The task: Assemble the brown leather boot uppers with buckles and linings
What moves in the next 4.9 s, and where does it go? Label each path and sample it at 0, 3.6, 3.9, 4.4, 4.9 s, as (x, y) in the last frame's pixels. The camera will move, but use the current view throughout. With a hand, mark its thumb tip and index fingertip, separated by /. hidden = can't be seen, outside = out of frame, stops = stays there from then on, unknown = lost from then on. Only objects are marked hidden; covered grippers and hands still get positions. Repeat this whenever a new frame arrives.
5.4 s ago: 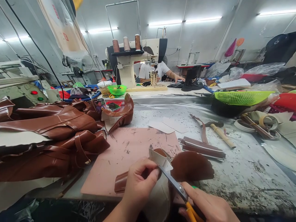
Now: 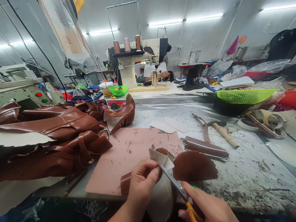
brown leather boot upper with pale lining: (170, 179) (171, 176) (170, 170) (188, 156) (216, 136)
yellow-handled scissors: (183, 195) (231, 191) (255, 178) hidden hidden
long thin brown leather strip: (206, 129) (206, 129) (206, 129) (206, 129) (201, 117)
left hand: (158, 169)/(158, 172) (157, 162)/(159, 164) (154, 147)/(153, 149) unknown
right hand: (185, 208)/(179, 183) (223, 189)/(222, 168) (257, 175)/(269, 175) (224, 131)/(225, 129) (197, 107)/(198, 106)

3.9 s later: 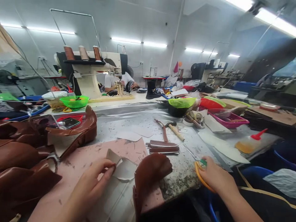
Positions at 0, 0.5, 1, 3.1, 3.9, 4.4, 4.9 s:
brown leather boot upper with pale lining: (132, 188) (144, 168) (158, 144) (158, 144) (158, 144) outside hidden
yellow-handled scissors: (198, 165) hidden hidden hidden (205, 166) stops
long thin brown leather strip: (164, 131) (164, 131) (160, 125) (199, 135) (203, 149) stops
small brown leather tab: hidden hidden hidden hidden (152, 93) (105, 161) (111, 194)
right hand: (196, 164)/(203, 160) (176, 134)/(176, 132) (156, 116)/(157, 116) (198, 136)/(193, 139) (187, 123)/(187, 125) (149, 169)/(147, 163) (119, 210)/(122, 212)

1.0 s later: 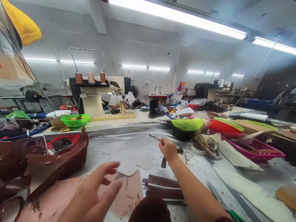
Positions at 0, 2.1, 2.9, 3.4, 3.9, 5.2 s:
long thin brown leather strip: (164, 154) (220, 182) (231, 210) stops
small brown leather tab: hidden hidden (143, 126) (80, 216) outside outside
right hand: (159, 142)/(160, 141) (218, 181)/(212, 185) (199, 155)/(200, 158) outside outside outside

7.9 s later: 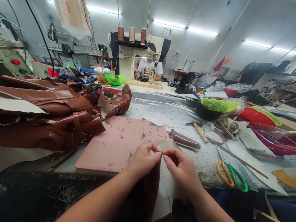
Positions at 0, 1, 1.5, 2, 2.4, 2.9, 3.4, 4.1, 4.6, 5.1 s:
small brown leather tab: (162, 153) (163, 152) (177, 146) (167, 151) (166, 154) (166, 154) (165, 153) stops
left hand: (158, 153)/(157, 156) (162, 154)/(161, 158) (162, 156)/(160, 158) (162, 155)/(161, 158) (164, 156)/(163, 159) (163, 157)/(163, 159) (163, 155)/(163, 157) (162, 152)/(161, 156) (161, 152)/(159, 155) (159, 155)/(160, 155)
right hand: (165, 156)/(163, 157) (165, 151)/(164, 158) (176, 147)/(174, 140) (169, 151)/(170, 149) (168, 150)/(168, 148) (168, 151)/(164, 149) (167, 152)/(165, 149) (167, 150)/(165, 148) stops

